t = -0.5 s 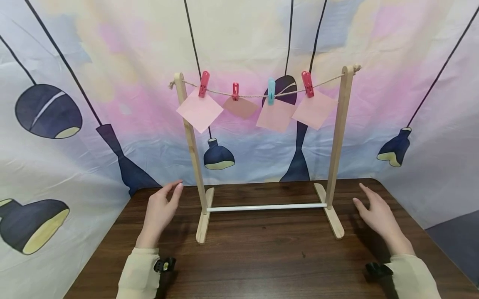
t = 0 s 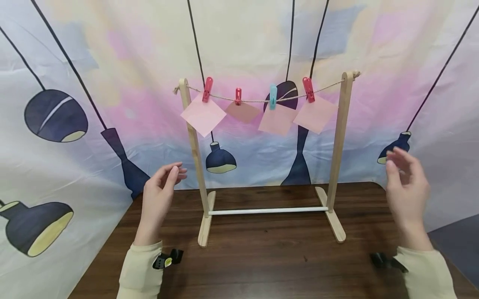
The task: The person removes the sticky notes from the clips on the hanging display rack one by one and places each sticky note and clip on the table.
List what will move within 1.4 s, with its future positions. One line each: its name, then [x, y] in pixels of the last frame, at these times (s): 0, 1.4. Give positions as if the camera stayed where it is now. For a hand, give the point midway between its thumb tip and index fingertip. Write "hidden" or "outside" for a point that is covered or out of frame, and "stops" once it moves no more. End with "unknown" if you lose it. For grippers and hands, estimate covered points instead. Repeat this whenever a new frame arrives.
left hand: [173, 167] [188, 133]
right hand: [385, 155] [232, 32]

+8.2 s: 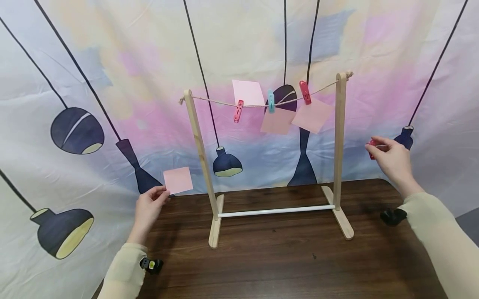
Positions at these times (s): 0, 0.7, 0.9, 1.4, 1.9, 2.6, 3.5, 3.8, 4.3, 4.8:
pink sticky note: [178, 180] [184, 197] [186, 199] [192, 206] [192, 207] [194, 212] [197, 217] stops
red clothespin: [372, 149] [367, 172] [367, 178] [362, 190] [358, 196] [355, 203] [353, 205] [351, 205] [347, 206] [348, 208]
left hand: [161, 190] [166, 206] [169, 209] [174, 215] [174, 215] [177, 218] [180, 222] stops
right hand: [364, 140] [361, 167] [359, 172] [356, 184] [354, 195] [353, 202] [350, 205] [348, 205] [344, 204] [342, 203]

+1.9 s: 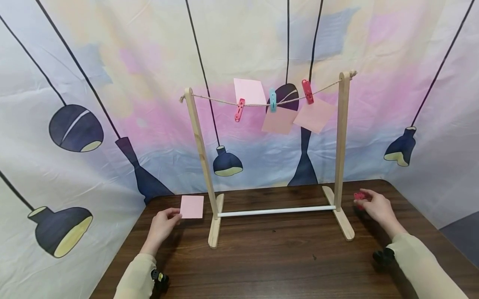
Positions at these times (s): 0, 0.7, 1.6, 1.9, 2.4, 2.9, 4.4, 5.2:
pink sticky note: [192, 207] [194, 211] [197, 217] stops
red clothespin: [359, 197] [357, 204] [354, 206] [352, 206] [349, 207] [349, 209] stops
left hand: [174, 214] [177, 217] [179, 221] [180, 222] [181, 223] [181, 224] [178, 204] [184, 190]
right hand: [355, 195] [354, 203] [351, 206] [349, 205] [345, 204] [343, 204] [357, 175] [357, 149]

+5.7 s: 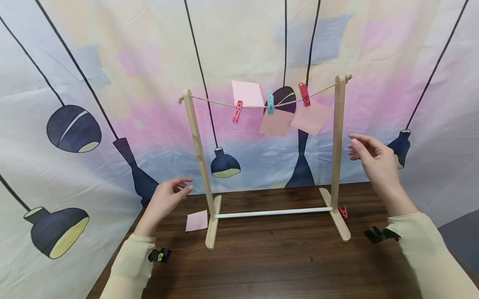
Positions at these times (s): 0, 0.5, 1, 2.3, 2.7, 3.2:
left hand: [186, 183] [189, 176] [192, 169] [194, 155] [195, 149] [197, 143]
right hand: [346, 139] [326, 136] [308, 132] [256, 119] [246, 114] [235, 110]

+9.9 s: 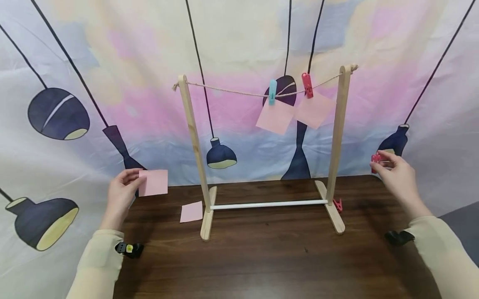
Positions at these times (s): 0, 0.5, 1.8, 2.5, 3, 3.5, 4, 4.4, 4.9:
pink sticky note: [153, 183] [154, 191] [163, 210] stops
red clothespin: [376, 162] [374, 175] [359, 201] [352, 202] stops
left hand: [137, 173] [136, 183] [148, 204] [148, 203] [149, 204] [147, 203] [151, 194] [161, 182] [179, 169]
right hand: [370, 156] [366, 171] [353, 199] [349, 199] [349, 200] [353, 196] [360, 179] [360, 167] [356, 148]

